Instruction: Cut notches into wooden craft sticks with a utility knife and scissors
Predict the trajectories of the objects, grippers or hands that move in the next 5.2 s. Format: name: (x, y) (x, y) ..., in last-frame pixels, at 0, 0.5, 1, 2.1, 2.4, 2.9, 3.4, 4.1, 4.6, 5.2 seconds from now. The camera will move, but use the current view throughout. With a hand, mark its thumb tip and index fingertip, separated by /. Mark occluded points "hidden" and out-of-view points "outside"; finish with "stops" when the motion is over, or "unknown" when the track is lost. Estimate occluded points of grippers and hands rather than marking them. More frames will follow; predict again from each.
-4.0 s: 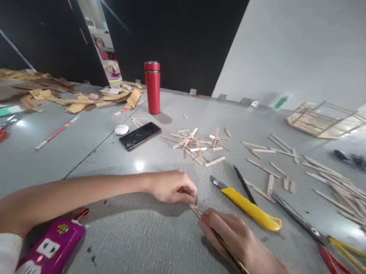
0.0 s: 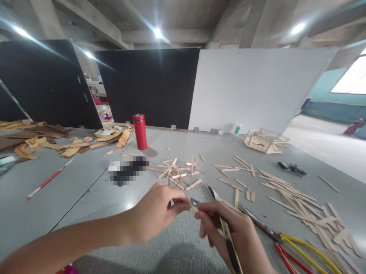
notched wooden craft stick: (194, 209) (191, 207) hidden (194, 197) (181, 181) (182, 183) (184, 185) (178, 183) (178, 184) (185, 195)
slim gold and black utility knife: (228, 240) (215, 230) (213, 220) (216, 221) (209, 227) (225, 227) (226, 227) (207, 190) (199, 198) (221, 235)
left hand: (190, 207)/(191, 214) (189, 220)/(190, 209) (190, 215)/(189, 209) (189, 199)/(189, 202) (185, 192)/(185, 188) (184, 193)/(185, 189) (183, 189)/(183, 193) (174, 188)/(173, 194) (175, 188)/(174, 194) (181, 198)/(181, 213)
right hand: (199, 212)/(196, 214) (192, 204)/(192, 210) (193, 201)/(193, 210) (198, 198)/(196, 199) (196, 203)/(192, 196) (206, 197)/(195, 195) (199, 206)/(200, 211) (208, 197)/(203, 196) (202, 202)/(198, 193) (201, 214)/(194, 208)

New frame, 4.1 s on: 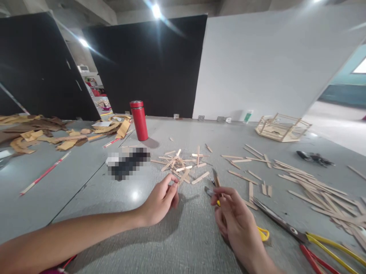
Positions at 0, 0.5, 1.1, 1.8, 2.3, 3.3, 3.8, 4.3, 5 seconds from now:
notched wooden craft stick: (183, 177) (183, 179) (192, 191) (198, 201) (198, 204) (201, 212) (204, 217) (199, 207) (199, 210)
slim gold and black utility knife: (218, 186) (208, 195) (239, 242) (231, 238) (232, 232) (210, 247) (213, 241) (216, 235) (239, 228)
left hand: (179, 184)/(178, 190) (180, 184)/(179, 190) (187, 196)/(187, 213) (195, 215)/(193, 236) (194, 216)/(191, 234) (194, 224)/(189, 242) (194, 230)/(187, 246) (194, 215)/(197, 225) (193, 211)/(192, 219)
right hand: (220, 195)/(213, 193) (213, 199)/(207, 189) (212, 215)/(203, 207) (205, 205)/(203, 224) (201, 202)/(200, 223) (206, 245)/(193, 222) unknown

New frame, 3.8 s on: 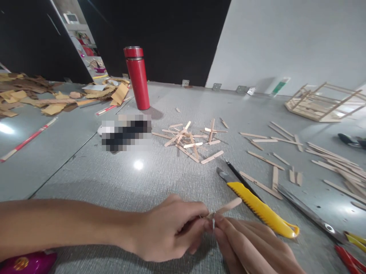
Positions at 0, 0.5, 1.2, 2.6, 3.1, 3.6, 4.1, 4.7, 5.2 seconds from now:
notched wooden craft stick: (224, 209) (216, 196) (215, 199) (214, 231) stops
slim gold and black utility knife: (240, 248) (245, 241) (280, 233) (285, 236) (272, 241) (259, 218) (266, 226) (262, 225) (263, 222)
left hand: (208, 224)/(197, 243) (210, 206)/(211, 216) (208, 200)/(204, 208) outside/(227, 246) outside/(224, 237) (197, 262)/(221, 236) stops

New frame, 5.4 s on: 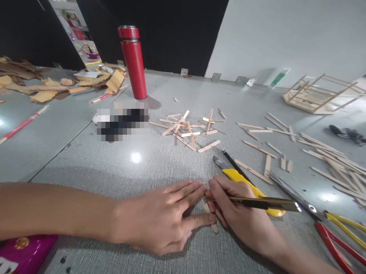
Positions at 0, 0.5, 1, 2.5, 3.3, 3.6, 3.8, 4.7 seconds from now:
slim gold and black utility knife: (253, 202) (255, 211) (255, 205) (255, 209) (250, 200) (254, 204) (251, 210) (254, 203)

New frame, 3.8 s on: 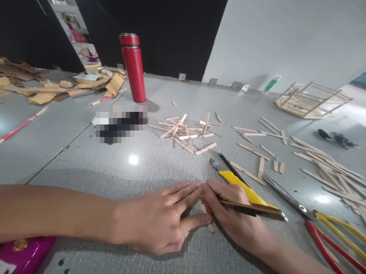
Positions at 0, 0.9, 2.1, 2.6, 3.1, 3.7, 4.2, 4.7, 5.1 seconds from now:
slim gold and black utility knife: (245, 209) (247, 202) (245, 204) (247, 202) (242, 204) (244, 205) (239, 197) (245, 202) (240, 197)

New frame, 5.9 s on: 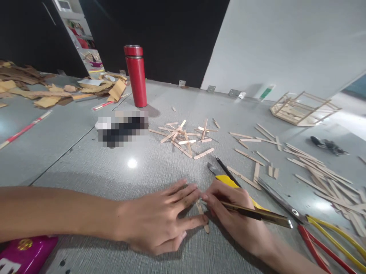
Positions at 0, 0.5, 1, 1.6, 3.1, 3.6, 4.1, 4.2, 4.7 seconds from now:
slim gold and black utility knife: (249, 212) (253, 215) (251, 220) (245, 216) (240, 203) (240, 204) (240, 212) stops
right hand: (202, 192)/(211, 205) (214, 193)/(216, 215) (213, 192)/(212, 213) (208, 193)/(215, 215) (207, 185)/(214, 207) (207, 184)/(214, 207) (205, 193)/(215, 211) (206, 191)/(216, 211) (207, 189)/(217, 212)

